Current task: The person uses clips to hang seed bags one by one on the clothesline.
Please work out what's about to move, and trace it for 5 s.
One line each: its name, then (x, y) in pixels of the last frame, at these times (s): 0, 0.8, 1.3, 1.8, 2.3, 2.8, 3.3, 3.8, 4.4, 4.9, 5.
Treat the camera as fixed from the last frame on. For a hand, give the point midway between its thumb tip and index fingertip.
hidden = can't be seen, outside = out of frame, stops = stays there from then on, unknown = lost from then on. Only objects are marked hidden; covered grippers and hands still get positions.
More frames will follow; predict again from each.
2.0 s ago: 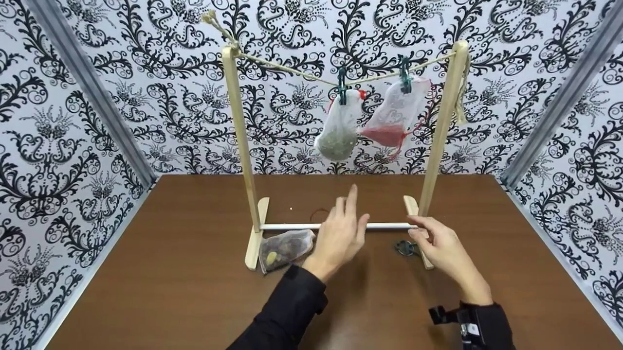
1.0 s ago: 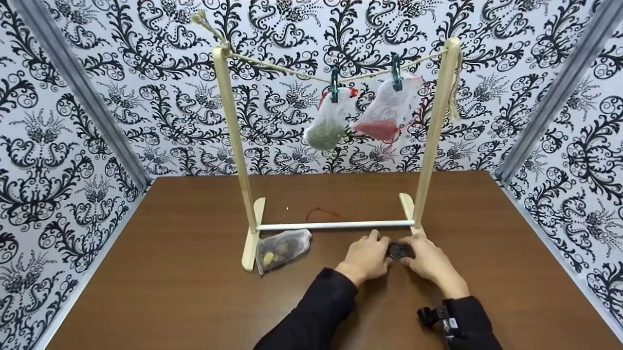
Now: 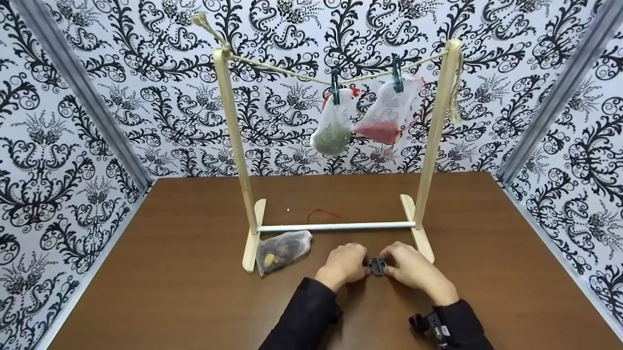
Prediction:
dark green clip: (376, 266) (369, 264) (354, 269) (345, 265) (348, 268) (346, 267) (346, 269) (349, 260) (350, 254) stops
left hand: (367, 273) (359, 270) (357, 276) (347, 272) (349, 275) (346, 273) (346, 274) (327, 258) (309, 251) (292, 247) (286, 244)
right hand: (385, 268) (377, 266) (360, 268) (356, 265) (358, 270) (356, 269) (356, 271) (358, 265) (361, 261) stops

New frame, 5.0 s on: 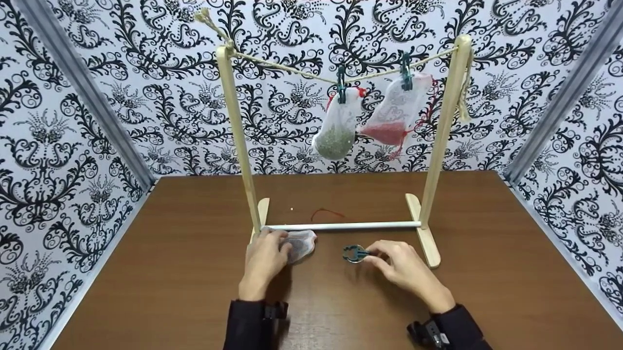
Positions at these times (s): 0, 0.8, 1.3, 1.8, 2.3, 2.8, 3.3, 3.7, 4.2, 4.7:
dark green clip: (355, 255) (355, 255) (355, 256) (355, 257) (355, 257) (356, 256) (355, 255) (355, 253) (349, 249) (339, 223)
mesh bag of large brown and yellow seeds: (290, 248) (293, 256) (298, 264) (302, 268) (302, 269) (306, 245) (302, 223) (294, 210) (291, 207) (288, 195)
left hand: (290, 244) (285, 248) (288, 259) (291, 266) (294, 262) (299, 240) (292, 223) (284, 216) (280, 213) (278, 200)
right hand: (366, 261) (367, 260) (367, 259) (367, 260) (367, 259) (368, 258) (368, 257) (367, 256) (362, 252) (352, 223)

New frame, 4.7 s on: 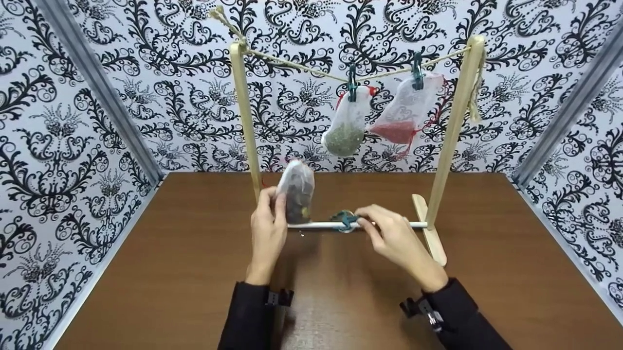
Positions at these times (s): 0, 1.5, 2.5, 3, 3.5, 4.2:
dark green clip: (346, 222) (306, 101) (306, 61) (306, 63) (300, 71) (302, 73)
mesh bag of large brown and yellow seeds: (296, 193) (295, 124) (289, 106) stops
left hand: (286, 197) (280, 132) (277, 112) (278, 105) (277, 104) (280, 99)
right hand: (359, 222) (324, 103) (326, 65) (325, 63) (317, 71) (318, 73)

